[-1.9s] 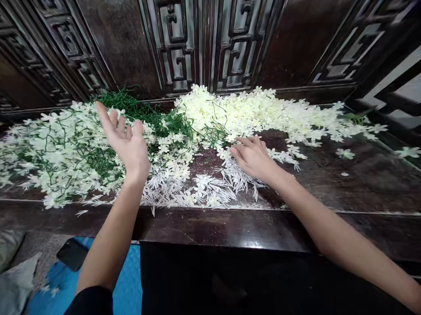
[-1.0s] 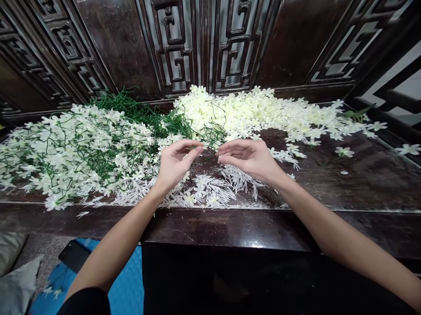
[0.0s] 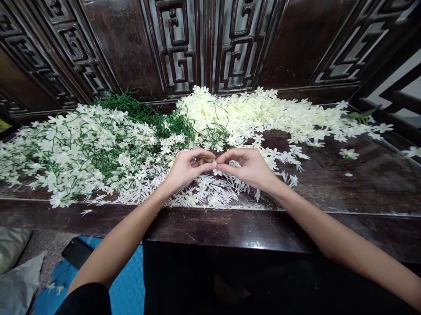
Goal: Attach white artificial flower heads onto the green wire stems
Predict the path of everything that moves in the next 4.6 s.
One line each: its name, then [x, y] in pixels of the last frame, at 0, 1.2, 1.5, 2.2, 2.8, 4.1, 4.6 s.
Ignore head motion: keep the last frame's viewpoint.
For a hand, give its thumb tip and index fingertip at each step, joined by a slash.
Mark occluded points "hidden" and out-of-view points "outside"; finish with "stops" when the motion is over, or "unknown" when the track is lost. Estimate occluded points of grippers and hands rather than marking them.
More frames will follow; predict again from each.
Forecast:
white artificial flower head: [216, 165] [208, 153] [208, 155] [211, 158] [215, 162] stops
white plastic stamen: hidden hidden [214, 171] [218, 173] [217, 161] [215, 165] [216, 165]
left hand: [218, 167]/[217, 160] [209, 155]/[208, 154] [210, 157]/[209, 155] [212, 159]/[211, 157] [215, 163]/[215, 161] [213, 166]/[218, 165] [215, 165]/[217, 162]
right hand: [215, 168]/[214, 166] [214, 172]/[214, 176] [214, 175]/[211, 173] [214, 180]/[213, 177] [218, 164]/[214, 161] [216, 168]/[213, 166] [214, 169]/[217, 162]

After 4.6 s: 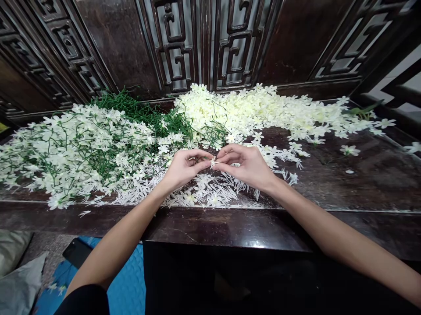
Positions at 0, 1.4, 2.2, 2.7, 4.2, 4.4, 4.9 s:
left hand: [214, 164]/[216, 161] [213, 161]/[214, 164] [213, 164]/[214, 167] [209, 164]/[214, 168] [191, 134]/[195, 136] [202, 146]/[206, 143] [206, 189]/[206, 179]
right hand: [213, 168]/[215, 160] [218, 163]/[213, 164] [218, 164]/[213, 168] [218, 167]/[213, 168] [214, 179]/[210, 177] [214, 178]/[211, 177] [219, 170]/[211, 169]

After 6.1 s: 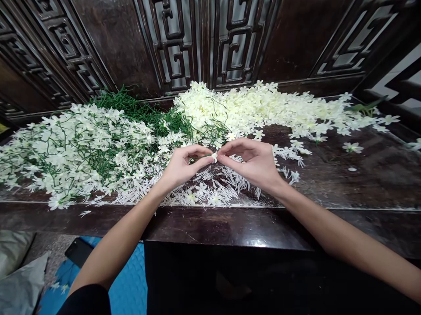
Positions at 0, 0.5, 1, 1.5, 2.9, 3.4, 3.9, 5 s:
right hand: [219, 158]/[219, 154] [220, 161]/[220, 156] [218, 161]/[220, 155] [217, 162]/[223, 156] [214, 163]/[214, 158] [214, 165]/[214, 163] [219, 158]/[219, 158] [216, 166]/[217, 163]

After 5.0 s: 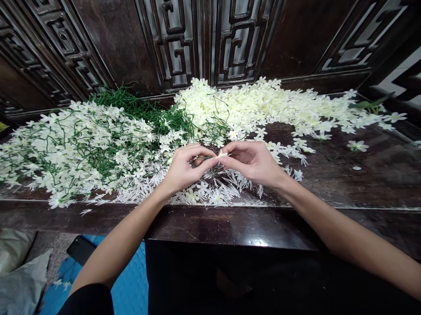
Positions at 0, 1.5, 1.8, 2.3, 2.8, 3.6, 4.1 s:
right hand: [217, 164]/[219, 162] [220, 160]/[214, 162] [223, 158]/[217, 163] [224, 163]/[213, 167] [227, 161]/[215, 166] [218, 168]/[214, 158] [222, 161]/[218, 164]

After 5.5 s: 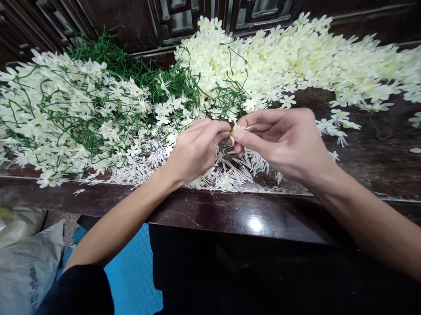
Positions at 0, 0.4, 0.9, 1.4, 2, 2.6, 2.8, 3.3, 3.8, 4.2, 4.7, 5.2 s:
green branched wire stem: [229, 102] [229, 95] [234, 89] [234, 89] [233, 103] [225, 107] stops
white artificial flower head: hidden hidden hidden hidden hidden hidden [237, 121] [221, 120] [219, 121] [216, 118] [222, 125] [228, 134]
white plastic stamen: hidden hidden hidden hidden hidden hidden hidden hidden [235, 127] [231, 150] [231, 132] [231, 132]
left hand: [222, 133]/[230, 137] [223, 127]/[227, 124] [161, 75]/[165, 67] [182, 62]/[178, 39] [232, 135]/[235, 121] [199, 100]/[207, 81] [228, 129]/[234, 122] [225, 126]/[225, 118] [223, 126]/[219, 119] [219, 124]/[216, 117] [221, 131]/[221, 123] [229, 139]/[230, 132]
right hand: [225, 138]/[229, 145] [230, 140]/[231, 114] [326, 50]/[307, 59] [265, 115]/[246, 116] [260, 109]/[258, 92] [240, 131]/[230, 134] [240, 125]/[237, 120] [234, 148]/[233, 147] [242, 128]/[237, 131] [235, 151]/[236, 155] [238, 138]/[232, 137] [235, 138]/[225, 138]

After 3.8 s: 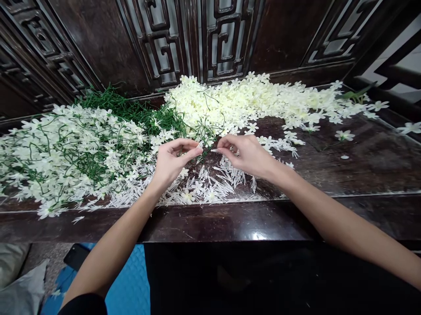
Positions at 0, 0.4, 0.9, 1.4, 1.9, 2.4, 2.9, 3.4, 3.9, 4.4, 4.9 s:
white artificial flower head: [200, 148] [198, 146] [203, 150] [208, 157] [209, 159] [207, 154] [208, 154] [219, 142] [215, 146] [211, 150] [210, 155]
white plastic stamen: [214, 151] [215, 169] [209, 155] [210, 156] [210, 158] [210, 156] hidden hidden hidden hidden hidden
left hand: [204, 151]/[200, 147] [201, 150]/[198, 145] [203, 155]/[202, 149] [209, 160]/[210, 155] [210, 161]/[212, 157] [207, 157]/[207, 151] [209, 159]/[206, 154] [199, 148]/[201, 139] [202, 152]/[208, 152] [206, 154]/[211, 156] [207, 157]/[213, 162]
right hand: [220, 151]/[216, 154] [218, 169]/[219, 172] [215, 160]/[211, 159] [213, 159]/[206, 160] [211, 160]/[210, 159] [209, 160]/[214, 160] [206, 165]/[206, 160] [214, 146]/[217, 146] [212, 152]/[213, 149] [211, 153]/[209, 154] [213, 156]/[209, 161]

